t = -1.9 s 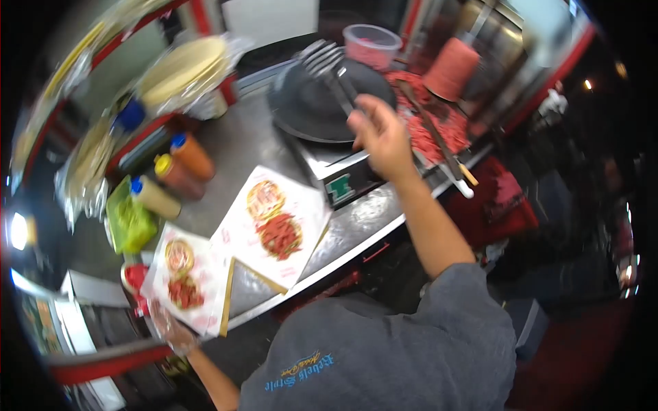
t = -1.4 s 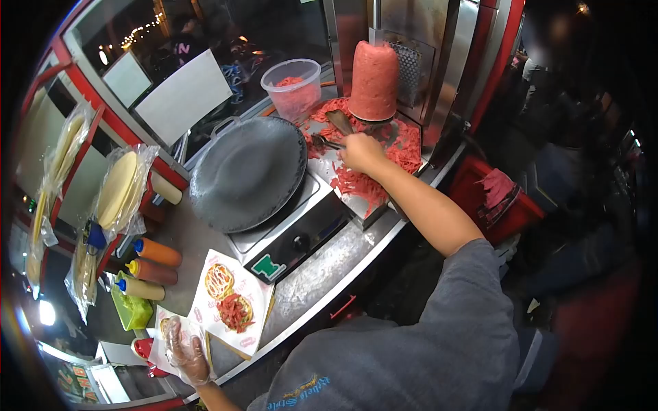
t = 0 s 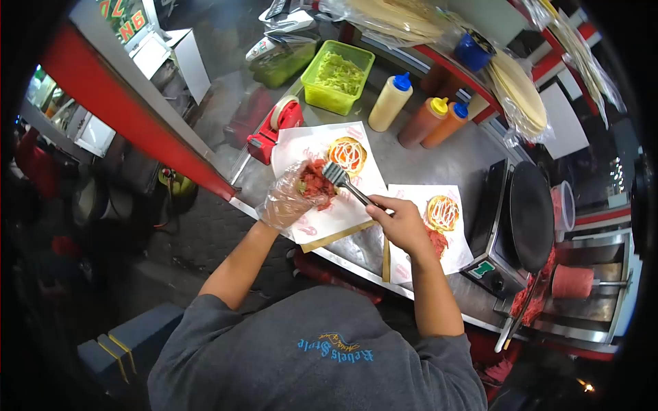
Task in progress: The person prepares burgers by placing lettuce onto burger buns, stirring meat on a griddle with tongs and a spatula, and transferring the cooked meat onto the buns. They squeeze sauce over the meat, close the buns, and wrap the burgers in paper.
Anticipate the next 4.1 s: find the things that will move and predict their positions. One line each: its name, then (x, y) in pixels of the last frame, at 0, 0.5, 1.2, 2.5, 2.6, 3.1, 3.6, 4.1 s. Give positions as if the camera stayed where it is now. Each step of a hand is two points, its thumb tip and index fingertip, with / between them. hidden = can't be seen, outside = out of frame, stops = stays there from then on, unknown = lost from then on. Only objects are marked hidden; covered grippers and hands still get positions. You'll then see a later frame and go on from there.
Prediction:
metal tongs: (352, 187) (389, 193) (445, 269) (546, 260) (546, 259) (527, 261) (455, 269) (456, 261)
left hand: (331, 202)/(318, 160) (317, 190)/(318, 176) (352, 204)/(344, 196) (271, 169)/(260, 164) (276, 175)/(270, 167) (281, 160)/(278, 159) (434, 244)/(432, 238) (369, 189)/(366, 173)
right hand: (367, 210)/(369, 199) (398, 221)/(403, 202) (449, 298)/(452, 280) (537, 262)/(537, 267) (537, 261)/(538, 265) (526, 288)/(530, 278) (460, 294)/(458, 285) (452, 290)/(455, 276)

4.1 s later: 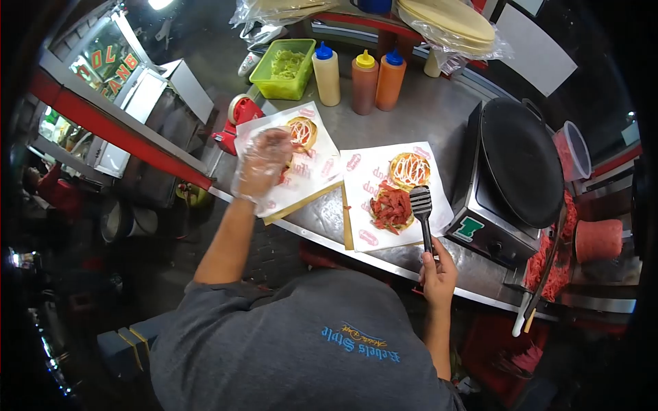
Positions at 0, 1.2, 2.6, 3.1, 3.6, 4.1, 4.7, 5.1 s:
metal tongs: (425, 219) (319, 155) (553, 242) stops
mayonnaise squeeze bottle with blue cap: (327, 75) (327, 75) (495, 202) (454, 198) (489, 201) (462, 218) (476, 203) (439, 196)
left hand: (291, 150)/(287, 137) (260, 160)/(261, 154) (315, 103)/(314, 89) (310, 92)/(309, 91) (278, 248)/(282, 244) (255, 234)/(254, 228) (302, 258)/(306, 251) (262, 240)/(263, 236)
right hand: (423, 254)/(429, 238) (333, 190)/(340, 166) (508, 188)/(506, 168) (448, 179)/(466, 172) (516, 184)/(501, 175) (461, 211)/(483, 197) (475, 186)/(490, 181) (428, 179)/(447, 173)

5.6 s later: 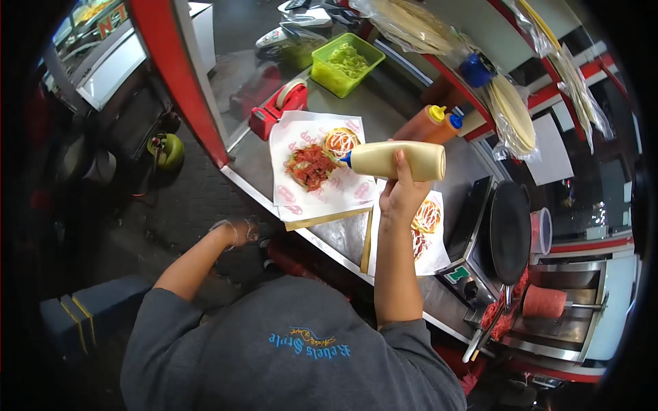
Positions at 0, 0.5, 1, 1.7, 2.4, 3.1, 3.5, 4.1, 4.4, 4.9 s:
mayonnaise squeeze bottle with blue cap: (396, 161) (381, 133) (384, 126) (386, 170) (409, 138) stops
burger top bun: (427, 215) (427, 215) (427, 215) (427, 215) (427, 215) (429, 246) (423, 246) (429, 214) (422, 232) (448, 243)
bottom bun topped with meat: (418, 244) (418, 244) (418, 244) (418, 244) (418, 244) (418, 244) (412, 256) (422, 222) (416, 240) (427, 244)
white printed wrapping paper: (422, 234) (422, 234) (422, 234) (422, 234) (422, 234) (422, 234) (420, 240) (419, 233) (412, 250) (419, 239)
left hand: (254, 242)/(256, 234) (296, 285)/(306, 268) (308, 262)/(315, 262) (411, 177)/(402, 154) (451, 206)/(446, 198) (425, 254)/(431, 245) (398, 266)/(425, 264) (420, 234)/(439, 230) (406, 254)/(430, 248) (411, 266)/(430, 254)
right hand: (396, 153)/(409, 147) (379, 119)/(392, 113) (375, 117)/(388, 112) (397, 260)/(404, 238) (413, 298)/(411, 293) (410, 288)/(411, 283) (385, 283)/(391, 272) (386, 276)/(389, 269) (385, 289)/(382, 283) (422, 266)/(418, 264)

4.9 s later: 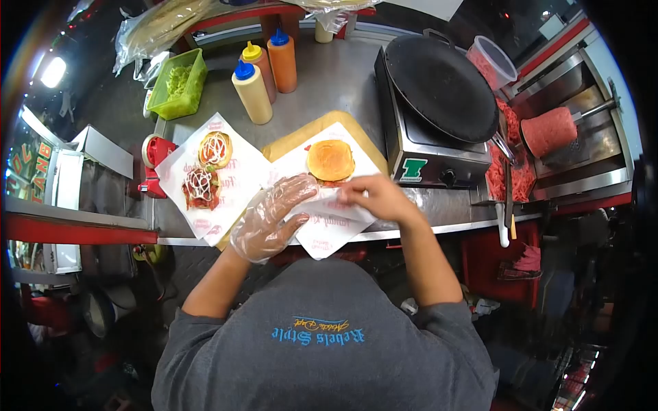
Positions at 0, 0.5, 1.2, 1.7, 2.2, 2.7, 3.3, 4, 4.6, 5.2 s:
white printed wrapping paper: (324, 173) (328, 160) (333, 182) (338, 182) (333, 183) (317, 180) (310, 181) (331, 177) stops
left hand: (307, 215)/(314, 189) (364, 162)/(347, 138) (348, 174)/(338, 164) (351, 187)/(338, 157) (342, 181)/(336, 161) (293, 172)/(283, 152) (292, 176)/(272, 178) (335, 184)/(331, 164) (330, 184)/(311, 159) (319, 185)/(299, 161)
right hand: (341, 198)/(340, 198) (341, 131)/(342, 129) (366, 200)/(374, 199) (381, 205)/(387, 205) (349, 181)/(359, 184) (327, 200)/(325, 180) (330, 193)/(323, 180) (354, 164)/(355, 155) (341, 142)/(346, 137) (334, 196)/(330, 181)

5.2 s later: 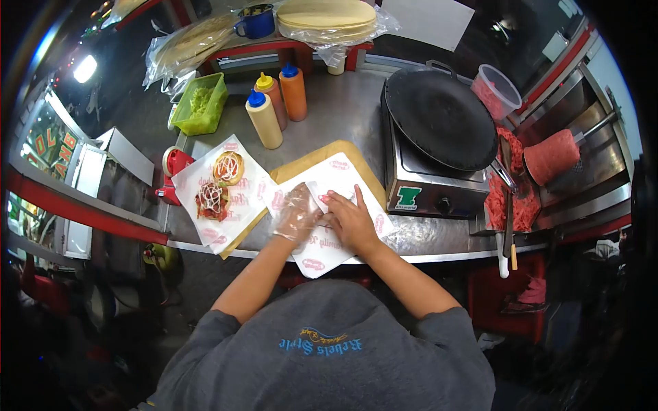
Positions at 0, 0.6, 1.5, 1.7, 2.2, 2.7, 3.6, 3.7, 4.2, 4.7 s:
burger top bun: (228, 167) (228, 167) (228, 167) (228, 167) (228, 167) (228, 167) (228, 167) (228, 167) (209, 194) (213, 195)
white printed wrapping paper: (327, 201) (340, 190) (318, 201) (329, 204) (329, 199) (333, 217) (338, 189) stops
left hand: (319, 208)/(302, 185) (320, 205)/(314, 190) (303, 205)/(296, 190) (325, 200)/(314, 182) (324, 199)/(313, 182) (336, 195)/(336, 201) (236, 148)/(233, 148) (239, 148)/(233, 152) (207, 205)/(202, 198) (205, 219)/(212, 203)
right hand: (330, 218)/(326, 204) (254, 193)/(252, 180) (159, 225)/(162, 229) (179, 197)/(187, 200) (334, 200)/(344, 214) (352, 210)/(367, 225) (286, 197)/(287, 181) (273, 204)/(274, 189) (272, 207)/(272, 192) (209, 250)/(204, 240)

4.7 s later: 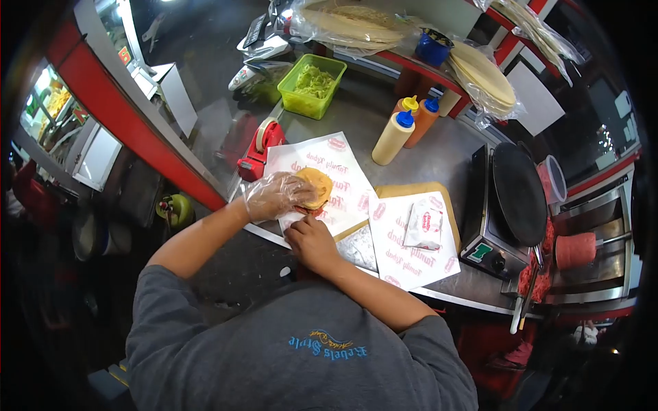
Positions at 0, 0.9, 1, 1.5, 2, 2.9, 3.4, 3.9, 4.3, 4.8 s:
burger top bun: (313, 188) (316, 183) (315, 182) (324, 168) (318, 174) hidden hidden hidden hidden hidden
bottom bun topped with meat: (311, 200) (317, 194) (316, 193) (325, 178) (320, 184) hidden hidden hidden hidden hidden
left hand: (296, 210)/(312, 197) (299, 207)/(316, 191) (298, 205)/(315, 189) (311, 186)/(329, 173) (304, 202)/(320, 183) (331, 201)/(330, 175) (346, 194)/(329, 167) (333, 208)/(327, 180) stops
right hand: (291, 245)/(289, 233) (295, 241)/(295, 230) (302, 241)/(297, 229) (307, 246)/(301, 234) (310, 243)/(307, 236) (328, 149)/(330, 147) (332, 151)/(338, 137) (367, 214)/(373, 217) (356, 204)/(362, 204) (357, 211)/(372, 221)

